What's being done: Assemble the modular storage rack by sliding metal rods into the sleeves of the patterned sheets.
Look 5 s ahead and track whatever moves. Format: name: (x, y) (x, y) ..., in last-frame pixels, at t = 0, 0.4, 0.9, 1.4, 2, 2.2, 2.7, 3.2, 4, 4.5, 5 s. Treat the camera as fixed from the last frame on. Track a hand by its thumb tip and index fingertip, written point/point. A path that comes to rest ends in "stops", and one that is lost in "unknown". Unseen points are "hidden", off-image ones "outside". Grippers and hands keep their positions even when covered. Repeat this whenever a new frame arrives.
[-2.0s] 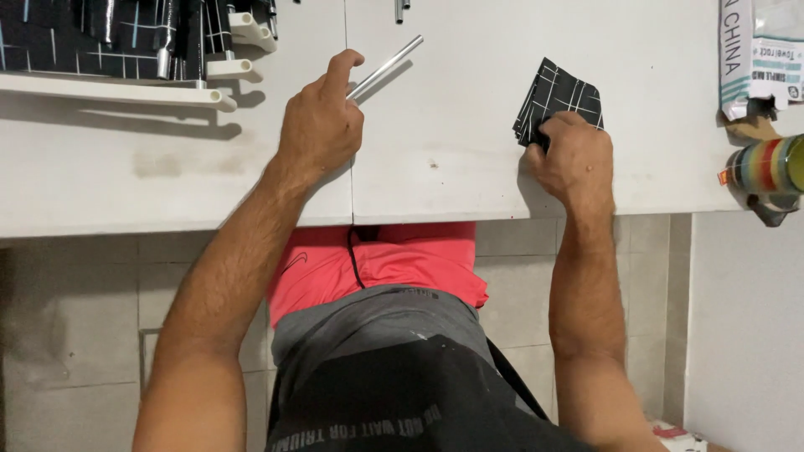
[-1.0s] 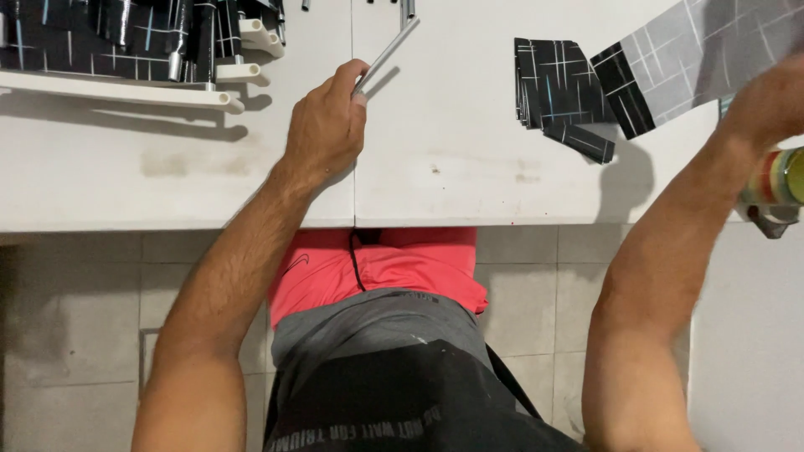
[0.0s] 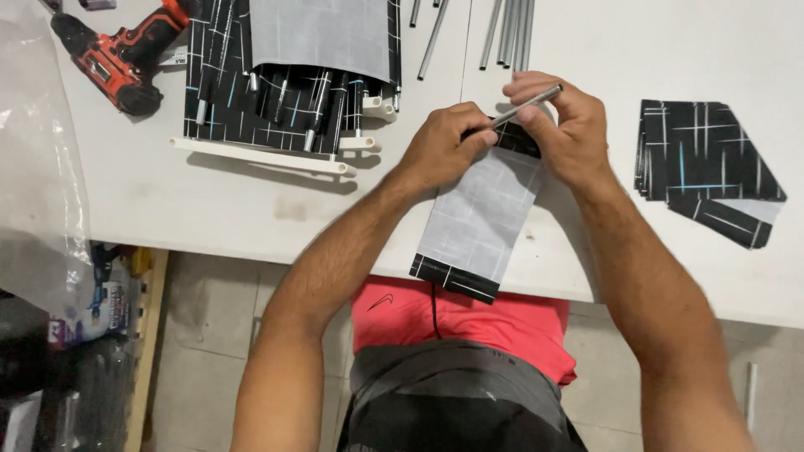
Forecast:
silver metal rod: (518, 110) (603, 98) (533, 145) (543, 139) (541, 138) (542, 138) (541, 138) (540, 139) (555, 132) (561, 132) (558, 148)
black patterned sheet with grey back: (480, 211) (485, 178) (460, 207) (431, 198) (427, 213) (428, 214) (426, 212) (425, 212) (437, 208) (470, 208) (448, 202)
left hand: (492, 130)/(491, 141) (475, 110)/(469, 63) (488, 128)/(501, 132) (466, 136)/(483, 132) (476, 148)/(486, 136) (478, 149)/(488, 136) (475, 147)/(488, 136) (469, 146)/(488, 140) (483, 124)/(484, 130) (487, 132)/(493, 132) (495, 139)/(479, 143)
right hand: (527, 99)/(519, 86) (584, 109)/(575, 102) (510, 147)/(517, 149) (512, 135)/(506, 131) (510, 138)/(503, 130) (509, 137)/(503, 130) (511, 136)/(504, 130) (508, 138)/(502, 133) (511, 130)/(513, 129) (514, 125)/(517, 129) (514, 137)/(514, 139)

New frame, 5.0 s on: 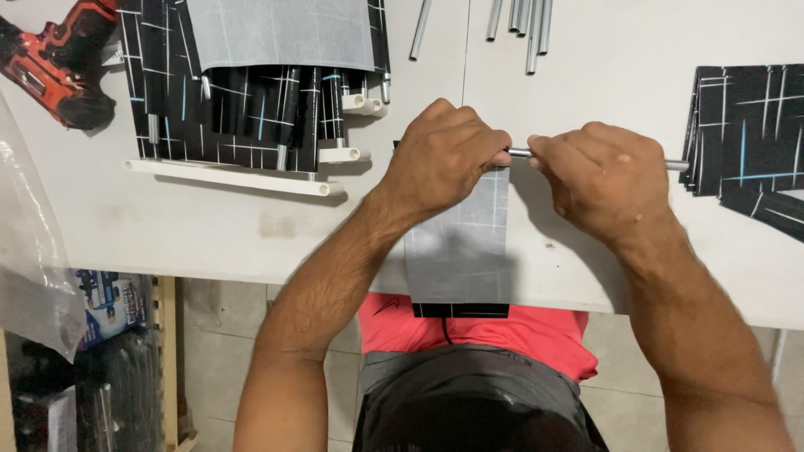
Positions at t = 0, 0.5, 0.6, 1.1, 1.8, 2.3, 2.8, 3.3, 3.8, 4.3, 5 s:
silver metal rod: (594, 158) (590, 162) (592, 163) (565, 148) (528, 154) (552, 138) (473, 165) (462, 116) (475, 93) (499, 126) (499, 126)
black patterned sheet with grey back: (457, 231) (443, 228) (443, 228) (443, 229) (431, 228) (466, 229) (488, 244) (455, 218) (465, 199) (485, 210) (474, 226)
silver metal rod: hidden hidden hidden hidden hidden (532, 27) (532, 27) (557, 10) (574, 20) (581, 27) (601, 262)
silver metal rod: hidden hidden hidden hidden hidden (544, 12) (544, 12) outside (595, 14) (604, 13) hidden
left hand: (515, 157)/(494, 155) (517, 157)/(491, 155) (516, 154)/(491, 156) (519, 154)/(491, 148) (526, 163)/(511, 148) (497, 142)/(475, 150) (531, 160)/(518, 162) (482, 125)/(510, 126) (506, 101)/(528, 98) (471, 272)/(472, 258) (467, 311)/(476, 298)
right hand: (538, 144)/(538, 146) (546, 154)/(547, 162) (534, 156)/(556, 157) (545, 155)/(570, 120) (541, 150)/(547, 148) (571, 149)/(581, 133) (552, 149)/(510, 104) (545, 94)/(557, 68) (606, 68)/(617, 75) (594, 80)/(607, 87) (637, 275)/(625, 272)

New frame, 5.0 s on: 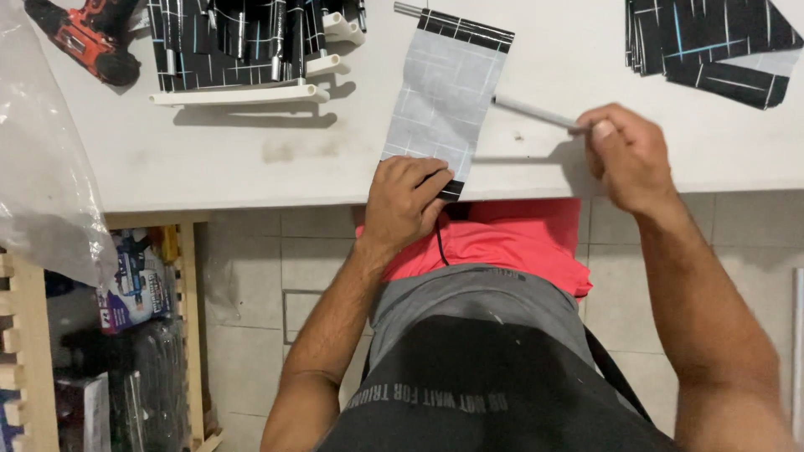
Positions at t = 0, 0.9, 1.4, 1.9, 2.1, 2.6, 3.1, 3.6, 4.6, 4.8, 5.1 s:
silver metal rod: (553, 119) (494, 209) stops
left hand: (446, 193)/(450, 175) (433, 174)/(450, 159) stops
right hand: (591, 135)/(581, 136) (502, 221)/(498, 225) (500, 219)/(493, 222) stops

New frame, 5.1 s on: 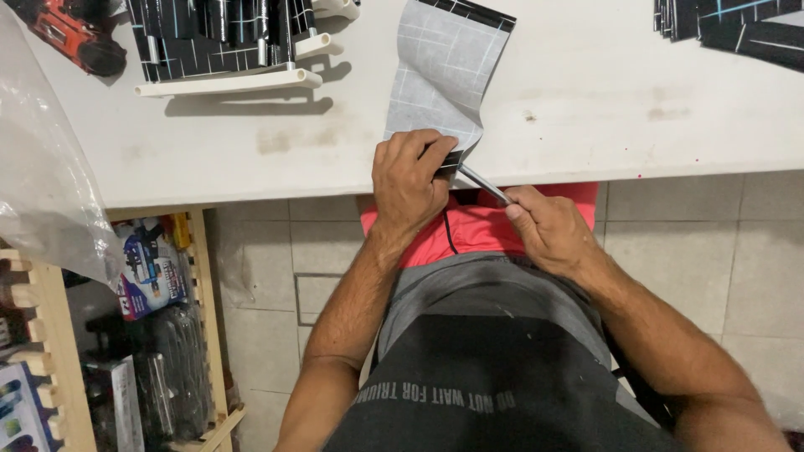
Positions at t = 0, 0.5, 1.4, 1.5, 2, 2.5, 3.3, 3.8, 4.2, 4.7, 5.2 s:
black patterned sheet with grey back: (443, 85) (442, 86) (450, 86) (450, 86) (448, 87) (448, 88) (448, 89) (449, 89) (452, 94) (448, 102) (445, 105)
silver metal rod: (500, 195) (500, 195) (501, 199) (504, 201) (502, 201) (502, 200) (502, 200) (508, 198) (517, 191) (524, 185) (518, 195)
left hand: (439, 155)/(453, 145) (438, 155)/(454, 145) (446, 164)/(456, 151) (448, 164)/(456, 151) (450, 163)/(456, 151) (447, 163)/(456, 152) (445, 163)/(455, 152) (451, 164)/(457, 152) (462, 181)/(463, 161) (478, 187)/(461, 176) (480, 192)/(460, 180)
right hand: (510, 201)/(503, 207) (510, 202)/(503, 208) (508, 206)/(493, 196) (507, 206)/(492, 192) (504, 203)/(490, 188) (504, 202)/(490, 186) (503, 201)/(489, 185) (508, 200)/(491, 183) (520, 195)/(510, 183) (541, 180)/(523, 171) (523, 197)/(516, 191)

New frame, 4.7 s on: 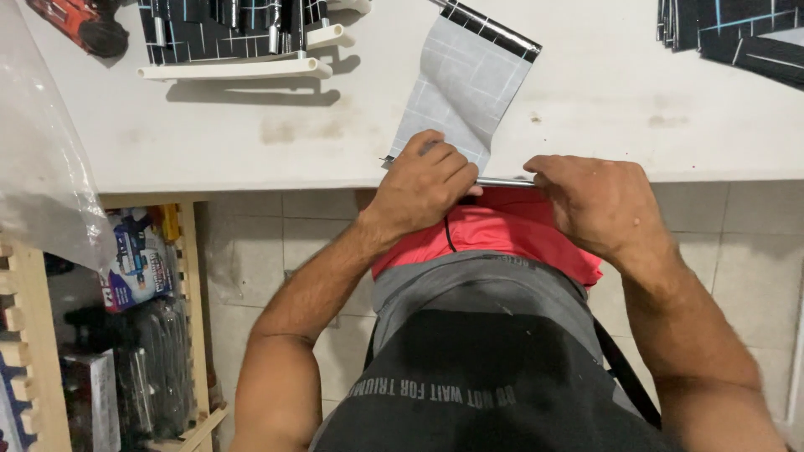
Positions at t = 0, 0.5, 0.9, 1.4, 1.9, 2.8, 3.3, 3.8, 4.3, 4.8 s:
black patterned sheet with grey back: (460, 98) (457, 101) (452, 102) (459, 97) (459, 107) hidden hidden outside stops
silver metal rod: (530, 183) (524, 193) (517, 191) (517, 176) (507, 183) hidden hidden hidden hidden hidden
silver metal rod: hidden hidden hidden hidden hidden hidden outside outside outside (666, 146)
black patterned sheet with grey back: (735, 15) (735, 15) (735, 15) (735, 15) (735, 15) (735, 15) (735, 15) (735, 15) (735, 15) outside
left hand: (485, 184)/(468, 172) (487, 188)/(468, 176) (485, 181)/(466, 174) (468, 165)/(458, 159) (492, 181)/(478, 177) unknown
right hand: (548, 179)/(530, 170) (529, 195)/(522, 189) (520, 191)/(520, 187) (527, 180)/(527, 174) (524, 181)/(527, 176) (577, 147)/(593, 92) (514, 159)/(535, 126) (511, 161)/(532, 124) (583, 130)/(624, 81) (606, 126)/(586, 129)

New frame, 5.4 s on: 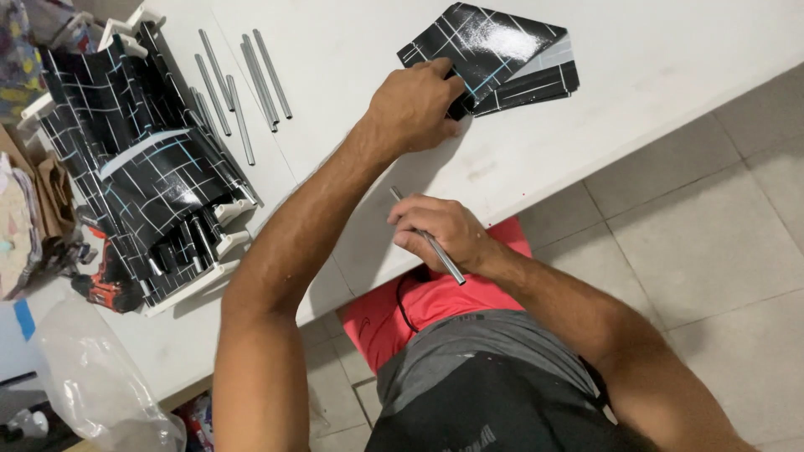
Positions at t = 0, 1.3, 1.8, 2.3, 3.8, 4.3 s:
silver metal rod: (427, 236) (430, 231) (418, 193) (393, 212) hidden (257, 173)
black patterned sheet with grey back: (484, 50) hidden hidden hidden (308, 204) (334, 192)
right hand: (397, 234)/(400, 236) (397, 232)/(405, 231) (388, 214)/(390, 180) (390, 224)/(397, 159) (319, 182)/(309, 174) (312, 168)/(303, 147)

